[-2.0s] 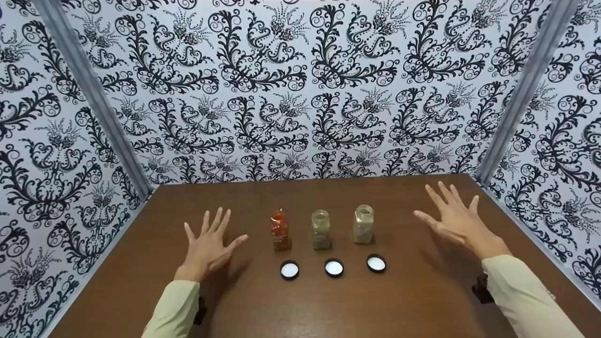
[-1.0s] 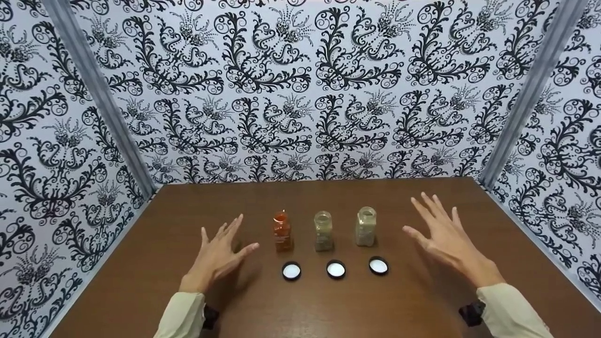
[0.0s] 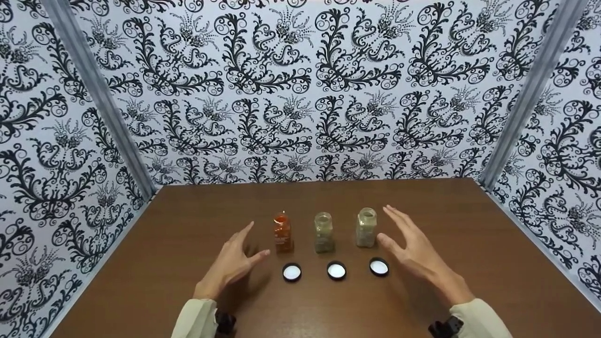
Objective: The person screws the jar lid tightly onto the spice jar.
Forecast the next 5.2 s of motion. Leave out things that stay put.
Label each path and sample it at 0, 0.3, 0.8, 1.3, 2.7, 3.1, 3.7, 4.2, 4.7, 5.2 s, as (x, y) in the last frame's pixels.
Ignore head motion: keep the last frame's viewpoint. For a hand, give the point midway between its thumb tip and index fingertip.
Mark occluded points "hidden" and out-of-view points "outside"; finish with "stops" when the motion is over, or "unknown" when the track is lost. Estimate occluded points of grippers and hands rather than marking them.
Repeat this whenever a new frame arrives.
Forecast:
black jar lid with white liner: (292, 272) (292, 272) (292, 272) (292, 272) (292, 272) (292, 272) (292, 270) (292, 267) (288, 264) (289, 243)
left hand: (263, 239) (266, 241) (273, 241) (275, 235) (284, 228) stops
right hand: (384, 223) (371, 231) (346, 238) (324, 250) (287, 269) (287, 274) (287, 276) (287, 270) (284, 267) (284, 243)

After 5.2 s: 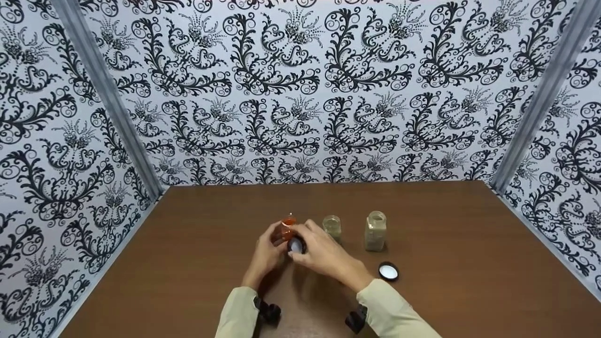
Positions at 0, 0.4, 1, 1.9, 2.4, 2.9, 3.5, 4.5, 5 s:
black jar lid with white liner: (297, 246) (297, 234) (294, 223) (284, 216) (287, 218) stops
right hand: (292, 246) (291, 240) (284, 224) (285, 217) (289, 219) stops

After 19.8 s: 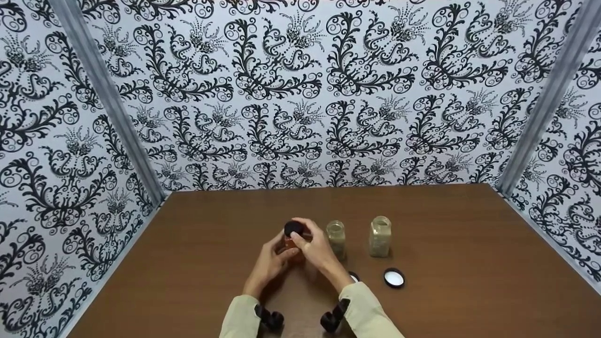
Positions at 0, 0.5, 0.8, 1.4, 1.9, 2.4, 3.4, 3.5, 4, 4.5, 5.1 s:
left hand: (297, 238) (297, 238) (298, 238) (297, 239) (297, 239) (296, 240) (291, 232) (291, 230) (293, 223) (310, 228) (331, 233)
right hand: (294, 229) (293, 227) (292, 229) (292, 229) (293, 231) (293, 230) (302, 226) (305, 225) (321, 235) (340, 255) (346, 265)

